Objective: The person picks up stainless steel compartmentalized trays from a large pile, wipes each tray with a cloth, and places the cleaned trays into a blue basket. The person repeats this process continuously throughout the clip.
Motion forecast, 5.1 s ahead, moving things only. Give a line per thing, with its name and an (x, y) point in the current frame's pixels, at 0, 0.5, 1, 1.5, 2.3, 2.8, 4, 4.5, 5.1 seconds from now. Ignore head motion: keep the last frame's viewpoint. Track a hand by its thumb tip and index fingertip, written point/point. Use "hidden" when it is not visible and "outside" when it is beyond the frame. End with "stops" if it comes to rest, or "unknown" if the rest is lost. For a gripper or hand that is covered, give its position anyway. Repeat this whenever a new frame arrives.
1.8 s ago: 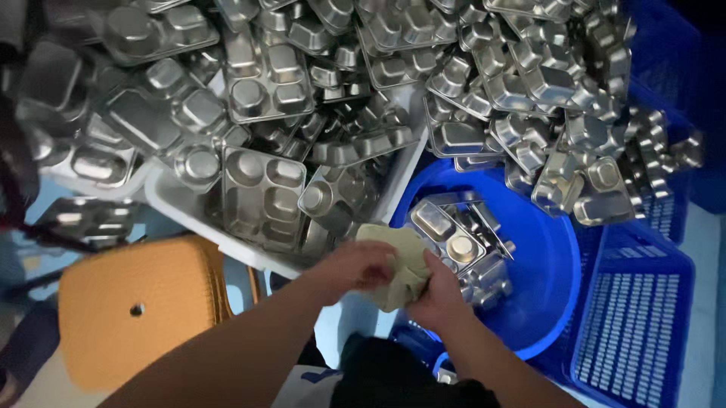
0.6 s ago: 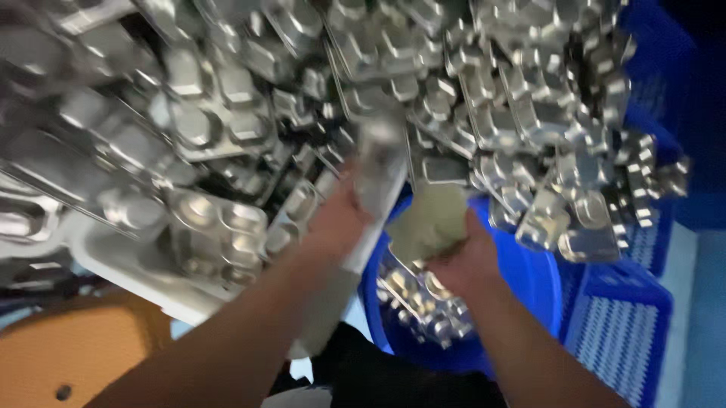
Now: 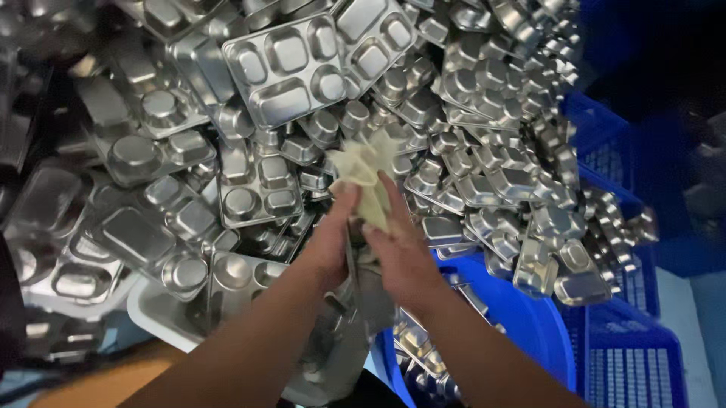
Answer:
pale green cloth: (365, 176) (387, 282) (414, 375) outside outside (471, 386) (555, 389) outside (544, 402)
steel compartment tray: (365, 266) (383, 394) (457, 358) outside outside outside outside outside (619, 382)
left hand: (351, 185)/(377, 187) (378, 206)/(432, 223) (426, 255)/(452, 280) (458, 322)/(481, 328) (401, 370)/(445, 326) (346, 381)/(407, 339) (380, 335)/(455, 295) outside/(654, 338) (442, 294)/(377, 200)
right hand: (370, 225)/(381, 179) (378, 267)/(415, 205) (407, 389)/(463, 311) outside/(502, 386) outside/(473, 368) (467, 346)/(462, 327) (560, 310)/(512, 304) (599, 338)/(482, 319) (564, 359)/(564, 326)

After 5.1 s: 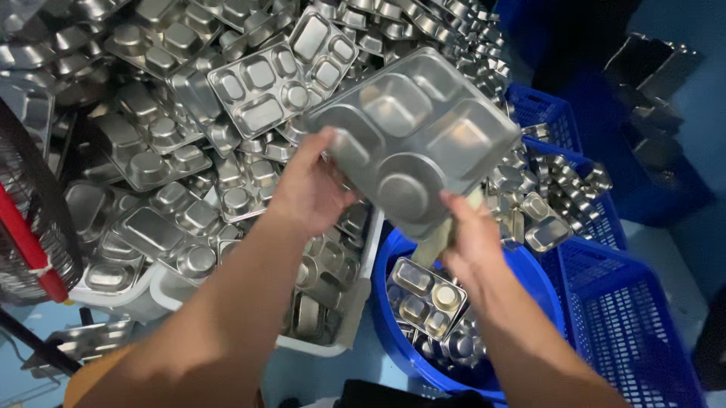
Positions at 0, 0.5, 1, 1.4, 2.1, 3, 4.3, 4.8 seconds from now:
pale green cloth: (445, 232) (450, 203) (440, 177) (407, 217) (339, 238) outside (425, 330) (342, 236)
steel compartment tray: (411, 138) (375, 215) (358, 201) (359, 232) (366, 188) (520, 391) outside hidden
left hand: (337, 139)/(310, 123) (323, 191)/(343, 186) (305, 174)/(328, 176) (339, 198)/(344, 176) (319, 153)/(337, 154) (473, 348)/(468, 343) (418, 302)/(405, 288) (284, 222)/(281, 222)
right hand: (445, 196)/(446, 182) (409, 197)/(416, 208) (435, 185)/(452, 174) (405, 193)/(397, 198) (338, 276)/(326, 232) outside (442, 329)/(429, 328) (392, 233)/(391, 226)

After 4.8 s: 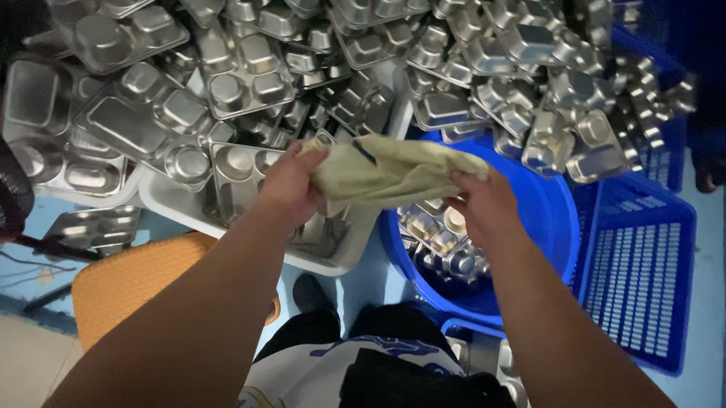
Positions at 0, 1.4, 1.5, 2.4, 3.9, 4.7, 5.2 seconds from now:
pale green cloth: (391, 171) (299, 37) (313, 56) (345, 151) (378, 179) (386, 6) (355, 15)
steel compartment tray: hidden hidden hidden hidden (372, 149) (302, 15) (322, 5)
left hand: (319, 148)/(312, 141) outside (300, 34)/(333, 46) (300, 180)/(283, 170) (366, 147)/(360, 157) (268, 58)/(284, 58) (235, 4)/(271, 21)
right hand: (457, 176)/(455, 164) (341, 39)/(318, 61) (345, 48)/(328, 52) (397, 136)/(390, 128) (376, 159)/(365, 168) (387, 41)/(409, 4) (339, 30)/(364, 36)

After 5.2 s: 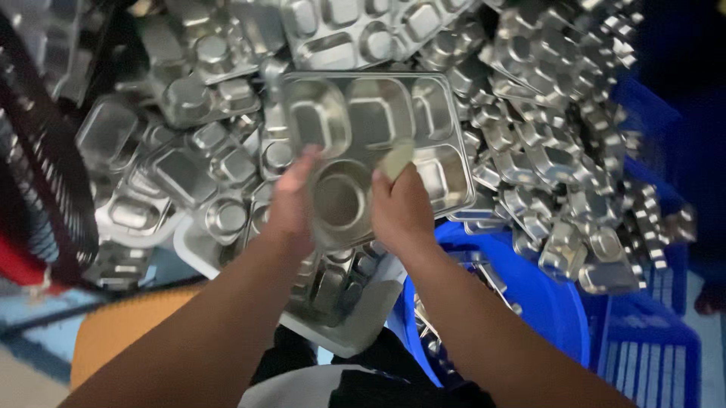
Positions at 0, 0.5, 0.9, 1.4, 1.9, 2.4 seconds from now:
pale green cloth: (397, 159) (500, 132) (468, 211) (405, 231) (337, 183) (414, 257)
steel compartment tray: (374, 156) (399, 193) (400, 223) (394, 223) (415, 219) (373, 141)
left hand: (308, 151)/(329, 154) (317, 179)/(352, 196) (333, 202)/(359, 220) (355, 215)/(358, 234) (363, 231)/(348, 227) (322, 179)/(345, 182)
right hand: (382, 171)/(400, 172) (500, 112)/(521, 95) (424, 177)/(451, 174) (377, 176)/(384, 177) (324, 205)/(351, 194) (453, 216)/(429, 207)

